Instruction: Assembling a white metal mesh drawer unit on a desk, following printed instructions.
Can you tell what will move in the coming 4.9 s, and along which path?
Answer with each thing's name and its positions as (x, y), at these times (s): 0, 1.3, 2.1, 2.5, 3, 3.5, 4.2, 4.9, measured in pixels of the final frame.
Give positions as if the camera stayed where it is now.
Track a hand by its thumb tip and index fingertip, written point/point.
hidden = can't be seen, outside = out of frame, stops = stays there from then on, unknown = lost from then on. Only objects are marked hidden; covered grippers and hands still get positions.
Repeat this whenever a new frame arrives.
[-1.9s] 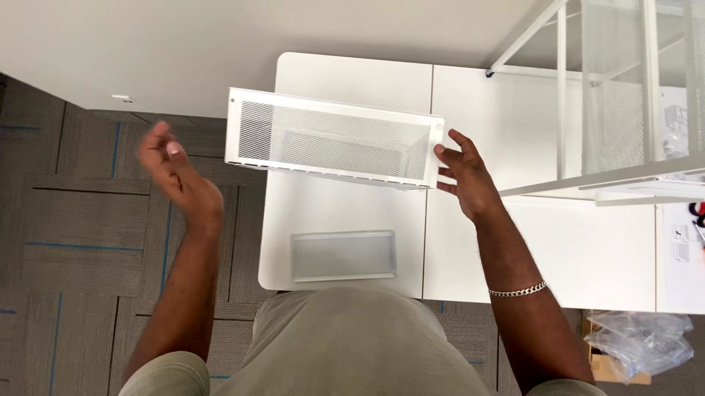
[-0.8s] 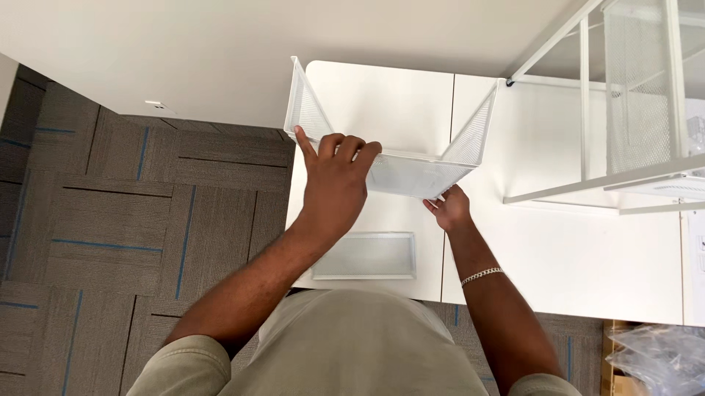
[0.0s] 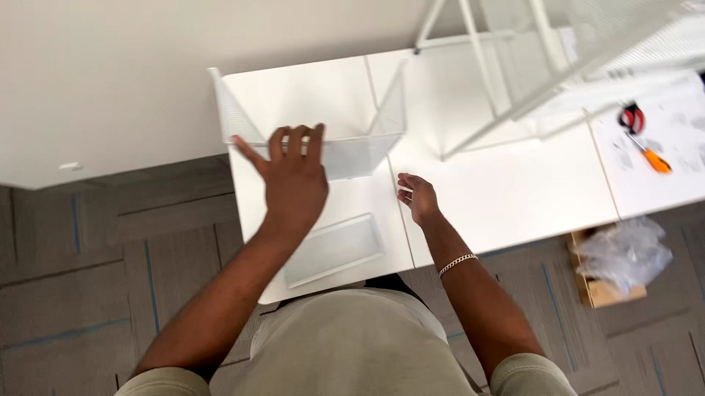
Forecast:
white mesh drawer body: (325, 145) (377, 163) stops
left hand: (308, 168)/(318, 130) (608, 183)/(606, 177) (580, 109)/(572, 108) (577, 109)/(572, 110) (591, 113)/(588, 114) (526, 183)/(522, 178) (540, 175)/(532, 169) (542, 172)/(539, 167)
right hand: (407, 176)/(400, 175) (634, 200)/(628, 196) (641, 163)/(634, 161) (654, 165)/(647, 163) (649, 158)/(641, 157) (597, 128)/(592, 124) (584, 128)/(580, 124) (588, 126)/(584, 121)

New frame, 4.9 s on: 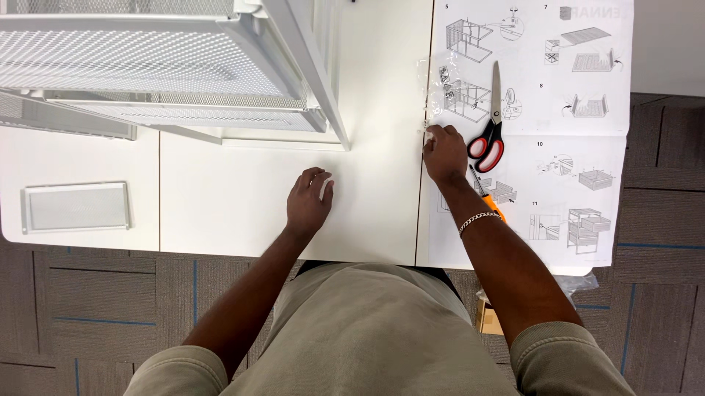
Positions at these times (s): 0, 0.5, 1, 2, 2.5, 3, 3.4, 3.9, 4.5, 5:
handful of small screws: (428, 134) (428, 134) (428, 134) (428, 134) (428, 134) (425, 133) (435, 129) (367, 191) (370, 224) (372, 248)
left hand: (329, 183)/(327, 176) (322, 178)/(321, 171) (291, 187)/(290, 175) (358, 209)/(363, 197) (406, 150)/(408, 140) (421, 137)/(420, 130) (420, 132)/(421, 132) (315, 181)/(315, 178) (354, 235)/(358, 227) (354, 248)/(359, 240)
right hand: (432, 141)/(430, 132) (430, 139)/(430, 135) (354, 184)/(352, 182) (439, 141)/(442, 129) (434, 135)/(435, 131) (431, 132)/(429, 128) (439, 127)/(438, 124) (364, 192)/(362, 187) (351, 215)/(349, 217) (370, 238)/(362, 239)

